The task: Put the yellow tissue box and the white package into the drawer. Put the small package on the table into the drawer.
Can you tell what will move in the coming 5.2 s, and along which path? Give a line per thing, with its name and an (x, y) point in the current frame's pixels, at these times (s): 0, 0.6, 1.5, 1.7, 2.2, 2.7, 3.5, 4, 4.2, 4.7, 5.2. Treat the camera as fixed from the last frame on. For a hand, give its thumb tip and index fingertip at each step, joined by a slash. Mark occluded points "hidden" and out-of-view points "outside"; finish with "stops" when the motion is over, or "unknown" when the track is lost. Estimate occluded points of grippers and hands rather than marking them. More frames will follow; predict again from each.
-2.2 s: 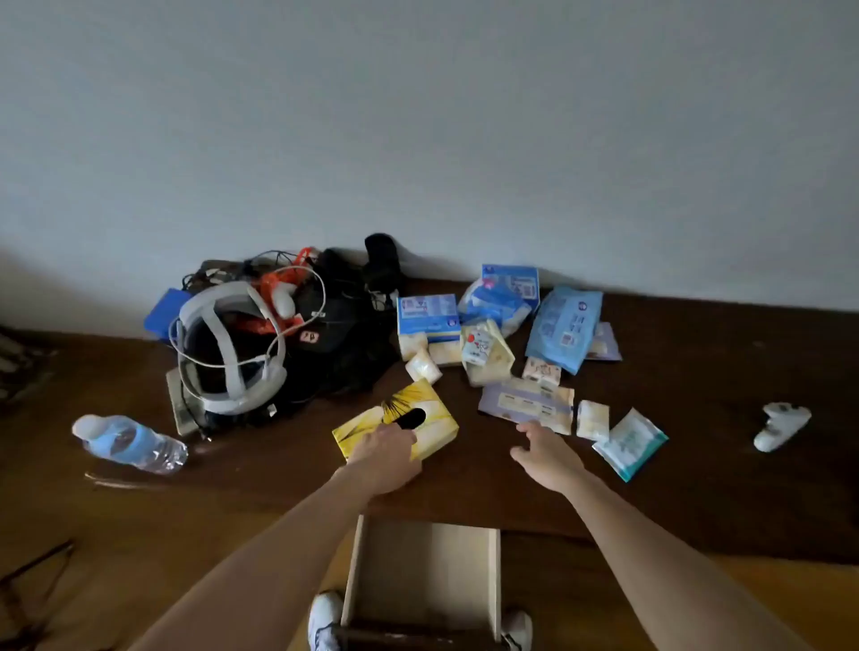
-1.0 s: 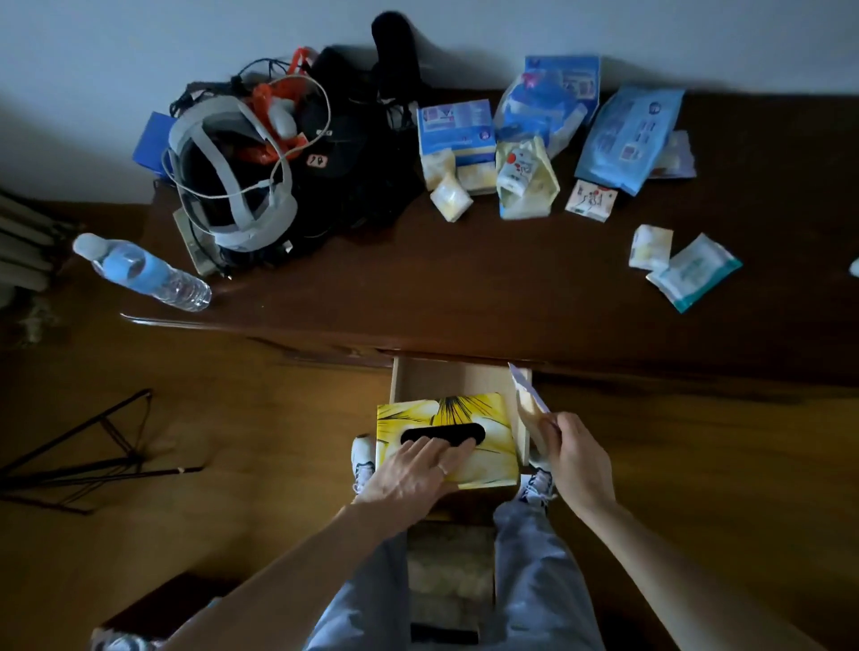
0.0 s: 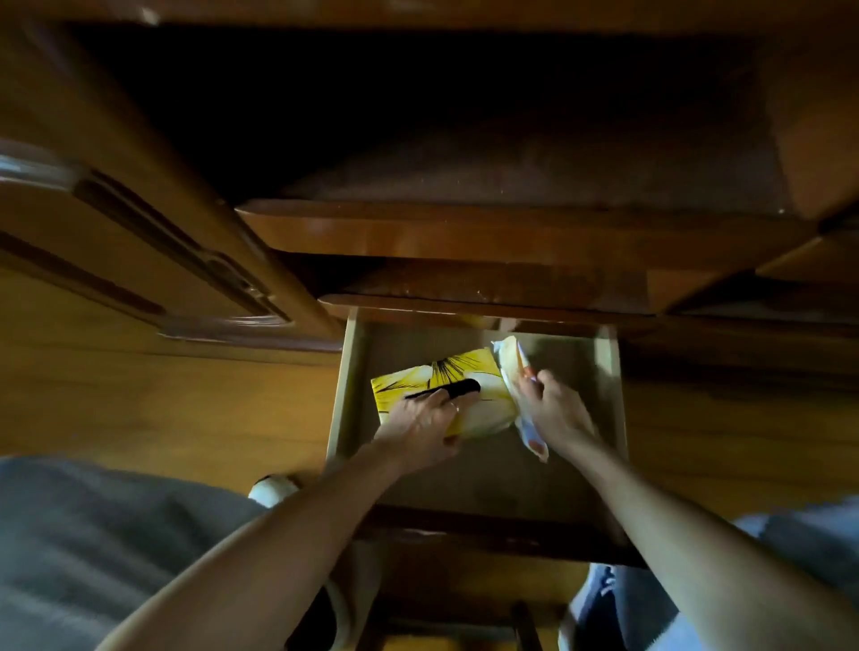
yellow tissue box: (443, 396) (379, 523) (380, 504) (367, 518) stops
flat white wipes package: (521, 396) (519, 462) (504, 468) (496, 461) (551, 514) stops
pale yellow soft tissue package: outside outside outside outside outside outside outside outside hidden (475, 416) (465, 467)
small white tissue packet with red cartoon print: outside outside outside outside outside outside outside hidden hidden (515, 400) (467, 424)
pair of small pale yellow tissue packets: outside outside outside outside outside outside outside outside hidden (406, 433) (412, 417)
left hand: (458, 439)/(473, 385) (425, 432)/(406, 384) (429, 438)/(413, 381) (427, 446)/(416, 385) (438, 432)/(440, 378) unknown
right hand: (525, 376)/(531, 387) (527, 405)/(526, 431) (488, 432)/(522, 395) (492, 464)/(491, 409) (536, 443)/(536, 416) unknown

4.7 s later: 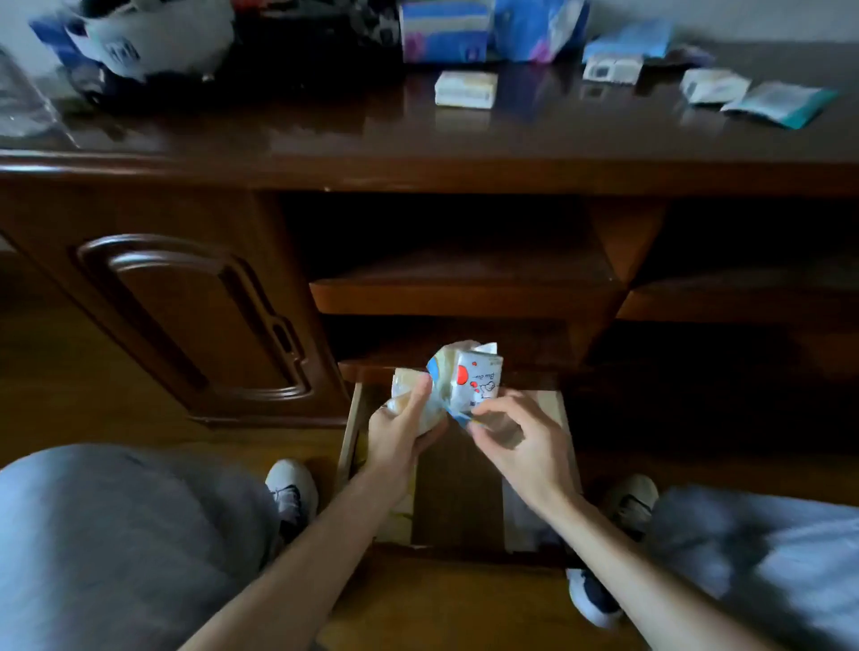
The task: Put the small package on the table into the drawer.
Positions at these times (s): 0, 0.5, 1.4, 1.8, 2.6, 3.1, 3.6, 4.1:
pale yellow soft tissue package: (452, 380) (451, 452) (514, 461) (471, 504) (445, 514) stops
small white tissue packet with red cartoon print: (476, 380) (448, 416) (527, 423) (476, 467) (437, 436) (430, 431) (420, 437) (416, 432)
pair of small pale yellow tissue packets: (411, 397) (409, 441) (406, 443) (380, 437) (404, 464) (396, 456) stops
left hand: (438, 380)/(438, 385) (436, 452)/(434, 447) (416, 442)/(404, 446) (390, 435)/(385, 438) (417, 449)/(402, 442) (399, 442)/(391, 454) (397, 428)/(395, 439) (404, 435)/(396, 432)
right hand: (472, 426)/(481, 411) (445, 446)/(469, 441) (521, 446)/(530, 444) (471, 490)/(477, 486) (439, 446)/(464, 443) (431, 449)/(444, 442) (420, 449)/(442, 435) (419, 450)/(431, 444)

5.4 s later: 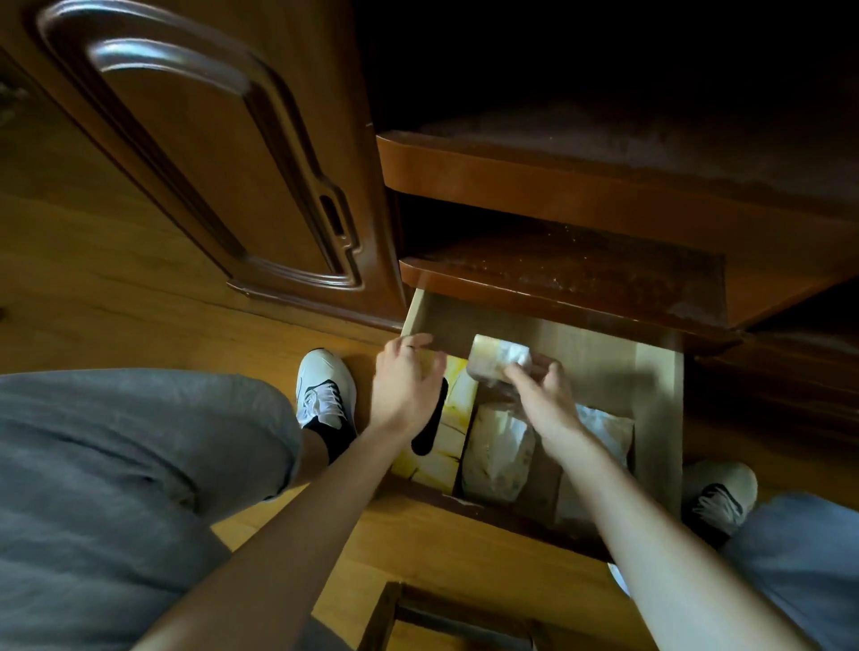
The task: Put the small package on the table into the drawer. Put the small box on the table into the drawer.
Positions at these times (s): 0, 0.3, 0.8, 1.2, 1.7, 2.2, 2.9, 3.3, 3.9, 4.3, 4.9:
pair of small pale yellow tissue packets: (498, 361) (471, 331) (436, 331) stops
left hand: (438, 351)/(427, 339) (398, 349)/(394, 342) (400, 339)/(397, 342) (399, 341)/(396, 341) (396, 349)/(401, 347) (481, 272)/(492, 254) outside outside outside outside unknown
right hand: (505, 363)/(523, 365) (478, 328)/(503, 328) (449, 325)/(456, 319) (459, 326)/(467, 333) (449, 338)/(467, 337) (598, 335)/(581, 316) outside outside outside outside unknown

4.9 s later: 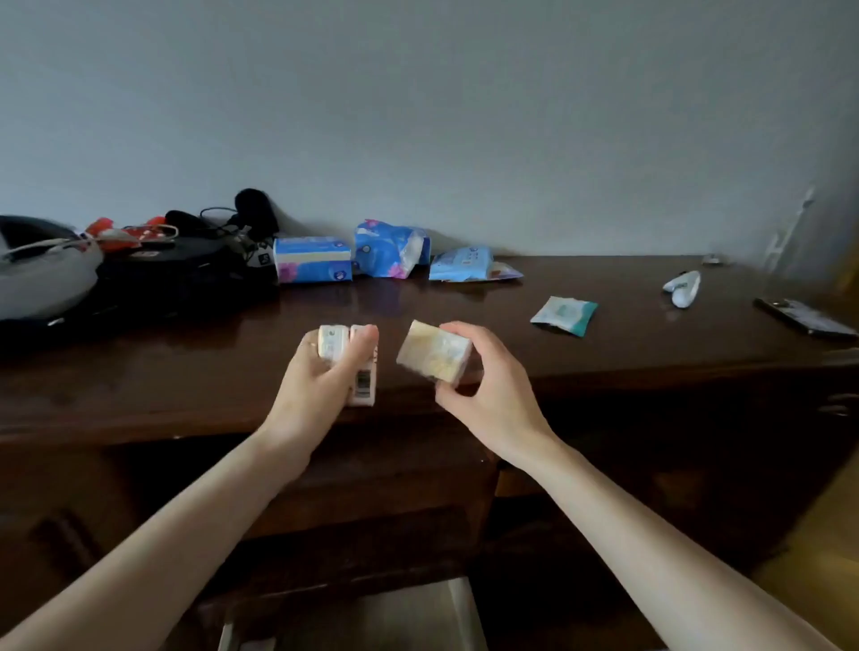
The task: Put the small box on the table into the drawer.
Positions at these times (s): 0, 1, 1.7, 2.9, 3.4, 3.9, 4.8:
small pale yellow tissue packet: (333, 352) outside hidden hidden hidden hidden hidden
small white printed tissue packet: (362, 365) outside hidden hidden hidden hidden hidden
small white and yellow tissue packet: (435, 352) outside outside (302, 649) outside outside outside
left hand: (370, 328)/(357, 335) outside/(301, 600) outside/(325, 641) outside outside outside outside
right hand: (435, 388)/(441, 329) outside (356, 648)/(357, 632) (304, 642)/(322, 643) outside/(313, 633) outside/(308, 629) outside/(298, 629)

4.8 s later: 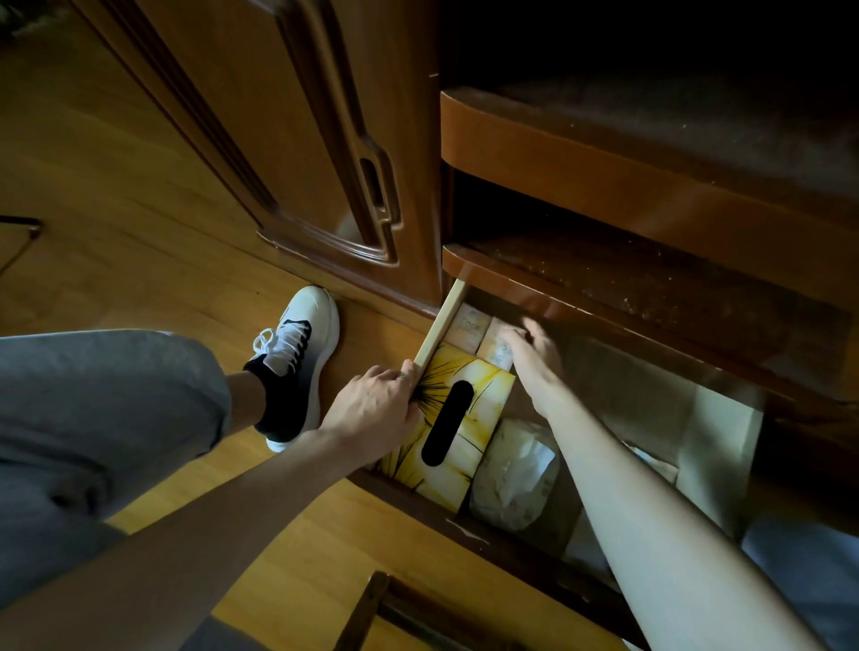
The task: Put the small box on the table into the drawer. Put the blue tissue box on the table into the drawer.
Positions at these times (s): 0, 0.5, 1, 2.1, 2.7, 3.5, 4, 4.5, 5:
left hand: (417, 395)/(410, 352) (413, 391)/(408, 360) (479, 412)/(500, 356) unknown
right hand: (504, 332)/(522, 316) (500, 342)/(538, 341) (636, 443)/(628, 403) unknown

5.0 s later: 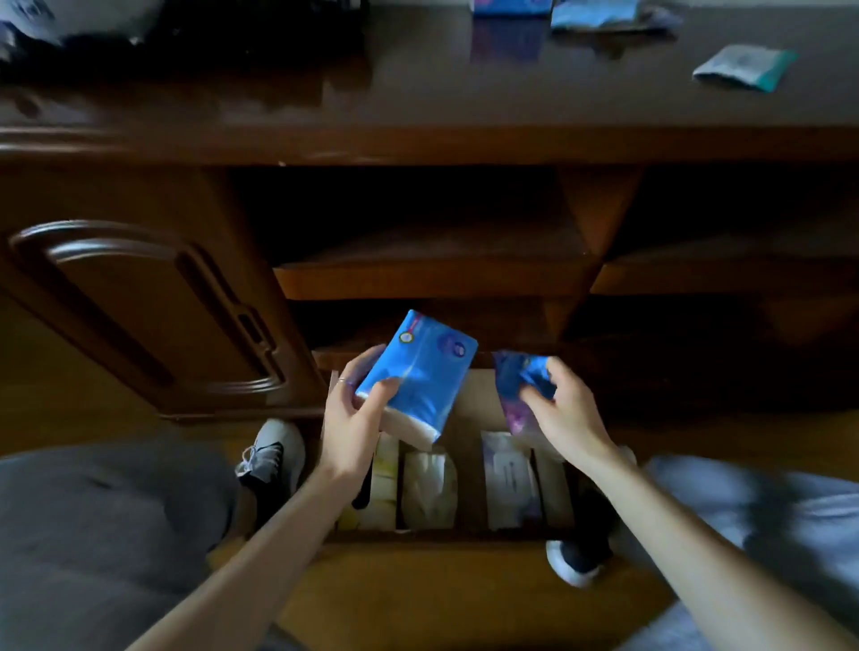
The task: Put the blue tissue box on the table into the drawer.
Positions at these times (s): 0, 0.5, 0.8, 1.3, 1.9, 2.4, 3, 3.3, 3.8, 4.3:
blue rectangular tissue box: (417, 377) (366, 405) (347, 410) (357, 416) (361, 420) (385, 426) (456, 463) (423, 491) stops
crumpled blue soft tissue pack: (525, 393) (501, 454) (416, 456) (431, 483) (425, 492) (491, 395) stops
left hand: (394, 381)/(388, 350) (358, 415)/(345, 405) (339, 417)/(324, 407) (347, 424)/(325, 412) (349, 432)/(332, 417) (372, 434)/(353, 420) (381, 470)/(372, 451) (372, 504)/(369, 475) (378, 490)/(378, 459) (404, 404)/(381, 381)
right hand: (521, 388)/(524, 376) (491, 441)/(494, 403) (416, 476)/(427, 447) (423, 465)/(435, 470) (415, 489)/(429, 484) (488, 423)/(503, 442) (455, 456)/(477, 439) (422, 492)/(439, 452) (421, 493)/(438, 458) (422, 488)/(448, 456)

